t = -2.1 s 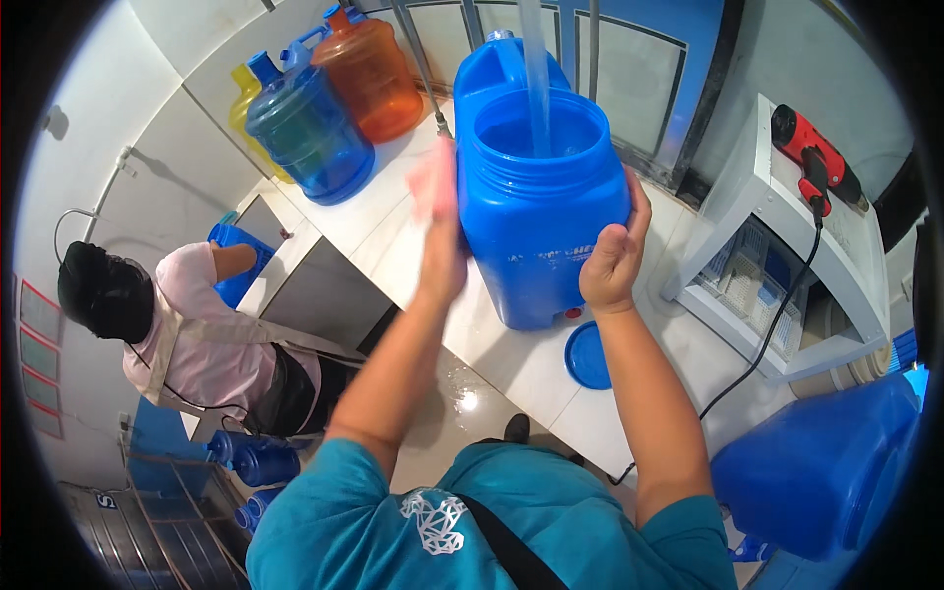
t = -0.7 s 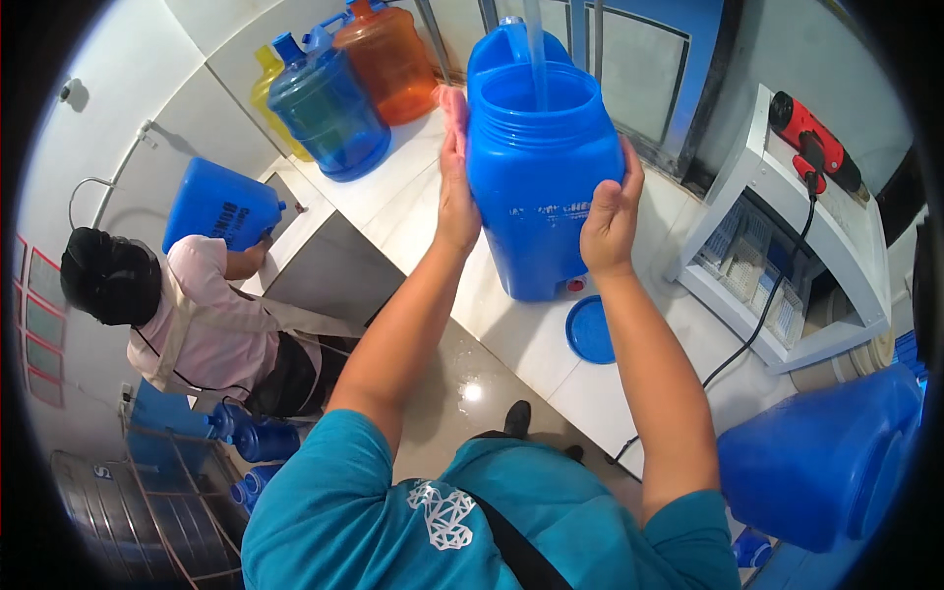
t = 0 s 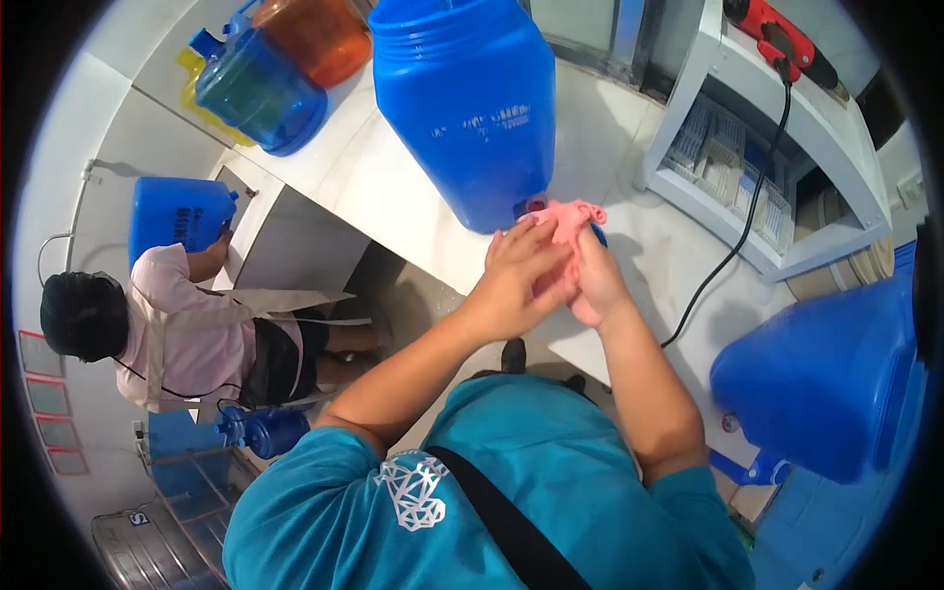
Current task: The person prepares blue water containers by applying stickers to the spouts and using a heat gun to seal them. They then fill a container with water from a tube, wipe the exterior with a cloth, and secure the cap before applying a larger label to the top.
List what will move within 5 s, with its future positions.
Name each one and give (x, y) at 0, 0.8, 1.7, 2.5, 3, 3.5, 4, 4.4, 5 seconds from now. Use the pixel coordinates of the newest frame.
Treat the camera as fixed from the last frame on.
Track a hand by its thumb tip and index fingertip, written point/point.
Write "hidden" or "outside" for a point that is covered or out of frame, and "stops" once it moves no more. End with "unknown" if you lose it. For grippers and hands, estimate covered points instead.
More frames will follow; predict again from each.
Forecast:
blue water container with worn white print: (469, 111) (459, 91) (461, 83) (478, 105) (478, 105) (478, 105) (478, 105) (478, 105) (466, 95)
pink cloth: (568, 236) (561, 132) (528, 2) (656, 234) (634, 233) (683, 190) (690, 188) (618, 168) (543, 187)
round blue lid: (597, 235) (597, 235) (597, 235) (577, 250) (684, 296) (652, 244) (641, 282) (587, 276) (577, 253)
left hand: (556, 275)/(559, 248) (443, 141)/(355, 112) (449, 146)/(364, 109) (560, 289)/(574, 267) (605, 244)/(648, 241) (576, 200)/(638, 179) (624, 229)/(648, 233) (588, 255)/(582, 250) (456, 134)/(370, 97)
right hand: (582, 209)/(546, 208) (547, 115)/(543, 109) outside (679, 228)/(681, 198) (591, 297)/(597, 252) (669, 205)/(661, 167) (663, 217)/(651, 197) (663, 145)/(651, 135) (562, 94)/(534, 98)

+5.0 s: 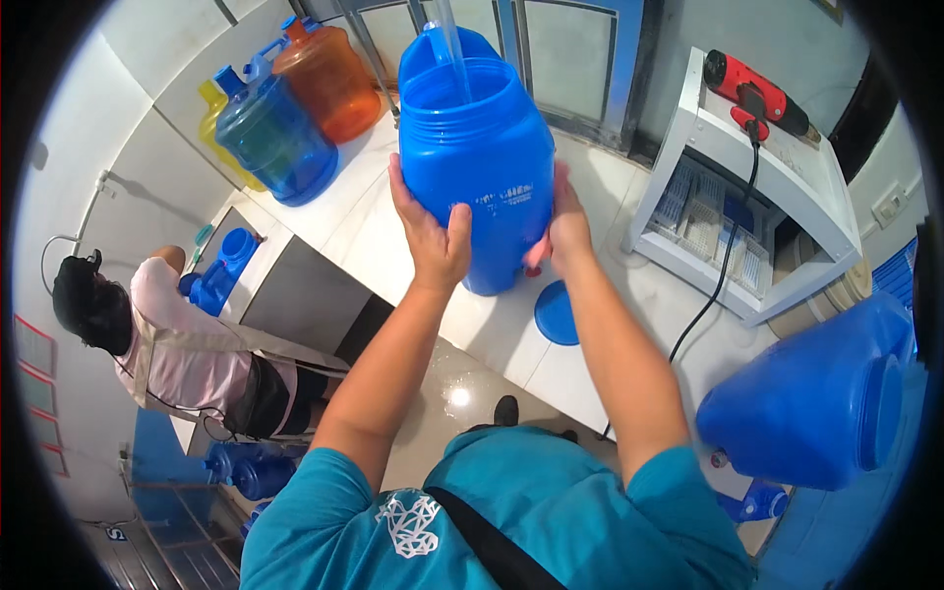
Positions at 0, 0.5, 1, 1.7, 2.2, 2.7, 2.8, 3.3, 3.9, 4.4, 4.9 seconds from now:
blue water container with worn white print: (476, 170) (476, 172) (483, 168) (506, 162) (486, 174) (486, 174) (486, 174) (484, 169) stops
pink cloth: (540, 254) (551, 169) (586, 153) (582, 215) (501, 234) (374, 123) (385, 122) (416, 161) (392, 161) (432, 273) (682, 249)
left hand: (467, 205)/(392, 165) (461, 204)/(389, 171) (461, 200)/(394, 165) (487, 194)/(418, 157) (488, 327)/(420, 272) (367, 118)/(398, 103) (384, 113)/(416, 103) (437, 190)/(437, 144) (396, 179)/(406, 157) (441, 284)/(437, 268) (567, 296)/(570, 239)
right hand: (559, 169)/(534, 171) (556, 119)/(526, 134) (592, 169)/(572, 162) (579, 177)/(554, 179) (492, 225)/(509, 198) (566, 235)/(573, 207) (545, 237)/(567, 194) (533, 242)/(563, 185) (562, 158)/(559, 137) (564, 207)/(569, 194) (708, 231)/(703, 222)

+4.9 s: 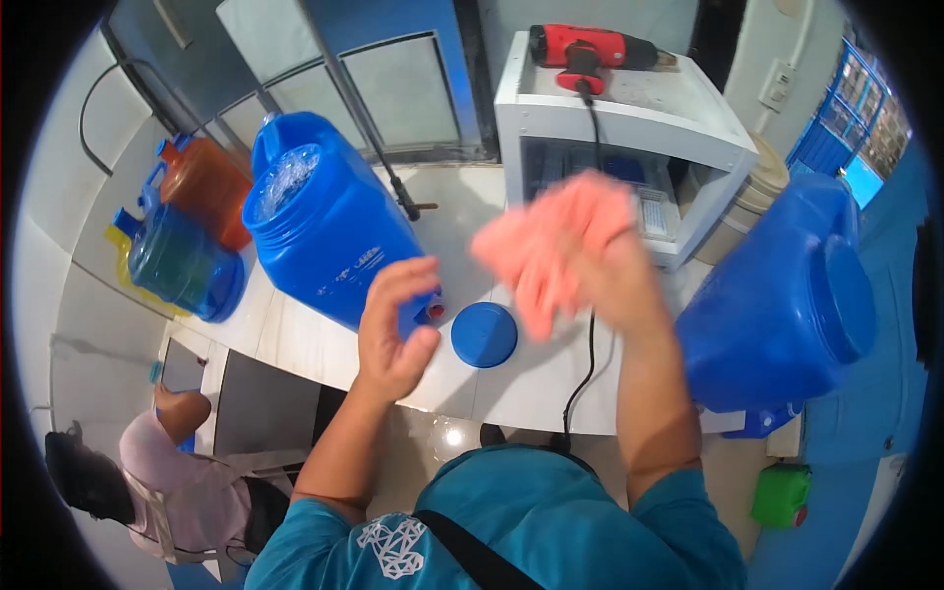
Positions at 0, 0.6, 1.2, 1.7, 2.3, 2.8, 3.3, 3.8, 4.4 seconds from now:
pink cloth: (549, 243) (692, 108) stops
round blue lid: (484, 335) (506, 335) (280, 183) (285, 187) (287, 180) stops
printed clear plastic seal band: hidden hidden hidden hidden (647, 229) (539, 296) (428, 312) (436, 421) (444, 361)
printed clear plastic seal strip: hidden hidden hidden hidden (650, 231) (555, 243) (534, 249) hidden hidden
left hand: (446, 335)/(433, 281) (510, 372)/(501, 293) (315, 184)/(296, 124) (344, 171)/(297, 143) (533, 253)/(530, 253) (556, 308)/(550, 290) (422, 326)/(431, 313) (421, 419)/(442, 381) (420, 328)/(436, 313)
right hand: (563, 217)/(560, 207) (649, 144)/(654, 138) (564, 197)/(565, 193) (582, 165)/(583, 163) (612, 263)/(624, 251) (562, 268)/(555, 276) (539, 231)/(536, 249) (566, 167)/(579, 173) (535, 214)/(527, 223)

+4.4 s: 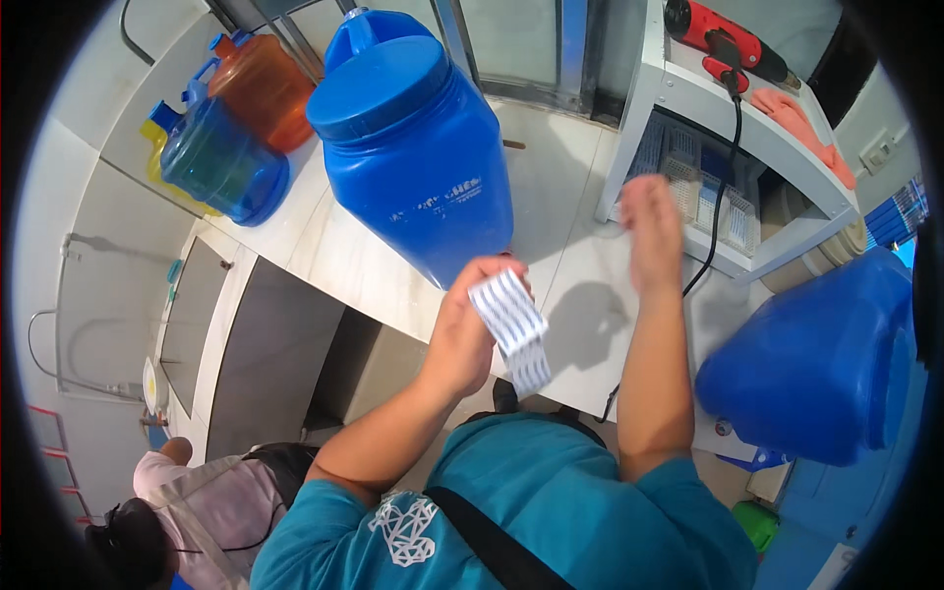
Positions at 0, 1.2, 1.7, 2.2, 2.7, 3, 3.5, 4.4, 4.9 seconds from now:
printed clear plastic seal band: (510, 322) (370, 16) (382, 98) (385, 108) (385, 108) (385, 108) (400, 94) (405, 105) (386, 109)
red and black heat gun: (726, 43) (726, 43) (726, 43) (729, 41) outside hidden (778, 185) (668, 296) (671, 288)
left hand: (497, 283)/(517, 268) (290, 74)/(300, 39) (318, 105)/(328, 52) (388, 91)/outside outside/(336, 4) outside/(345, 7) (372, 146)/outside (389, 142)/(469, 35) (418, 37)/(394, 11)
right hand: (638, 187)/(622, 193) outside (448, 112)/(473, 78) (700, 28)/(727, 52) (759, 9)/(756, 22) (869, 149)/(807, 41) (735, 292)/(742, 205) (643, 390)/(644, 337) (635, 391)/(636, 344)

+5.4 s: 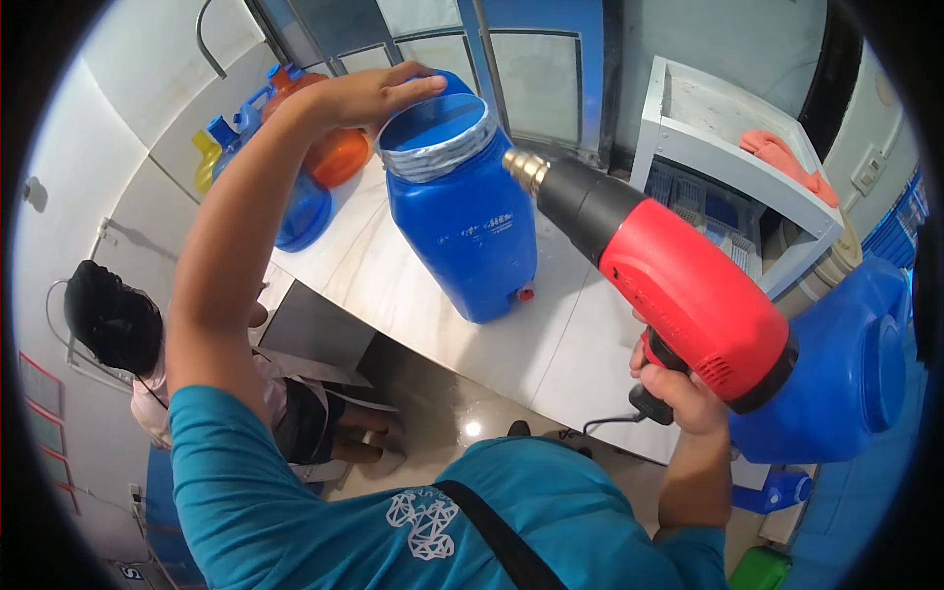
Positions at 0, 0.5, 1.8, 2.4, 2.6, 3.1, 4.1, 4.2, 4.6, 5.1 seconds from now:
blue water container with worn white print: (463, 214) (463, 214) (463, 214) (463, 214) (463, 214) (460, 205) (549, 514) (554, 525) (550, 516) (687, 525)
round blue lid: (434, 125) (434, 125) (434, 125) (434, 125) (434, 125) (423, 127) (589, 555) (601, 554) (598, 539) (721, 531)
printed clear plastic seal band: (440, 153) (440, 153) (440, 153) (440, 153) (440, 153) (431, 153) (536, 511) (546, 514) (559, 529) (713, 533)
red and black heat gun: (671, 283) (646, 307) (765, 91) (721, 105) stops
left hand: (446, 82)/(435, 75) (448, 85)/(437, 71) (398, 149)/(365, 60) (483, 187)/(461, 64) (468, 175)/(444, 66) (421, 95)/(427, 94) (453, 519)/(463, 485) (486, 536)/(512, 503) (545, 531)/(549, 509) (698, 542)/(699, 528)
right hand: (638, 384)/(637, 334) (632, 391)/(630, 358) (742, 129)/(745, 129) (549, 51)/(565, 26) (517, 75)/(526, 65) (543, 354)/(543, 345) (563, 554)/(617, 493) (578, 540)/(601, 506) outside outside

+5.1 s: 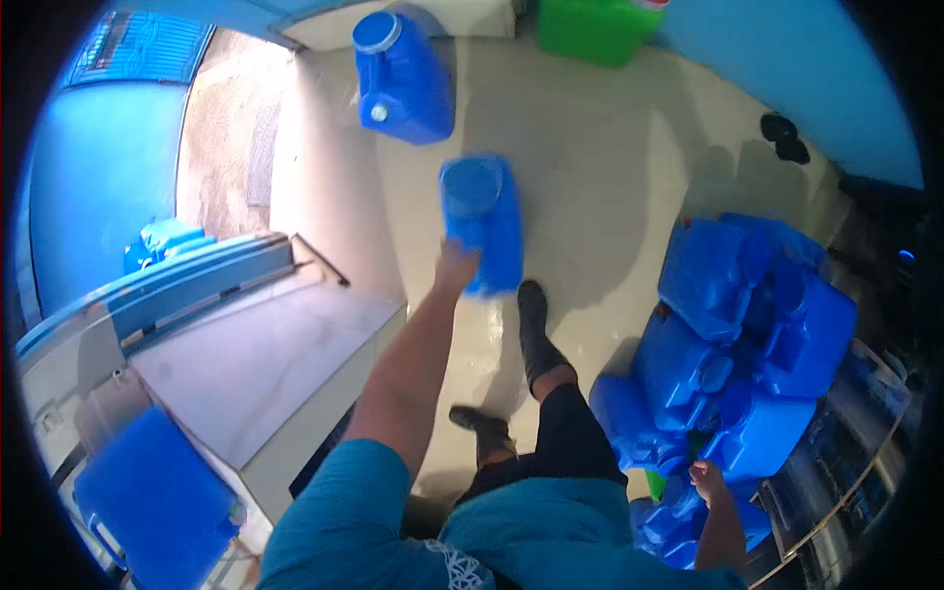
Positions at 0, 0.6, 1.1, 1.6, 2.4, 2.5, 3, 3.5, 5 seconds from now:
blue water container with worn white print: (482, 229) (501, 90) (501, 90) (501, 90) (501, 90) (501, 90) (501, 90) (501, 90) hidden
round blue lid: (472, 186) (489, 29) (489, 29) (489, 29) (489, 29) (489, 29) (489, 29) (489, 29) hidden
plain blue water container: (155, 501) (155, 506) (169, 519) outside (268, 584) (266, 586) (262, 588) (254, 580) (265, 546)
round blue lid: hidden outside (159, 568) outside (264, 533) (254, 534) (248, 539) (239, 537) (227, 509)
right hand: (688, 462)/(690, 459) (602, 296)/(601, 294) (266, 528)/(244, 511) (245, 586)/(232, 581) (229, 561)/(247, 548) (221, 560)/(233, 543) (222, 566)/(238, 556) (252, 560)/(216, 550) (225, 526)/(216, 515)

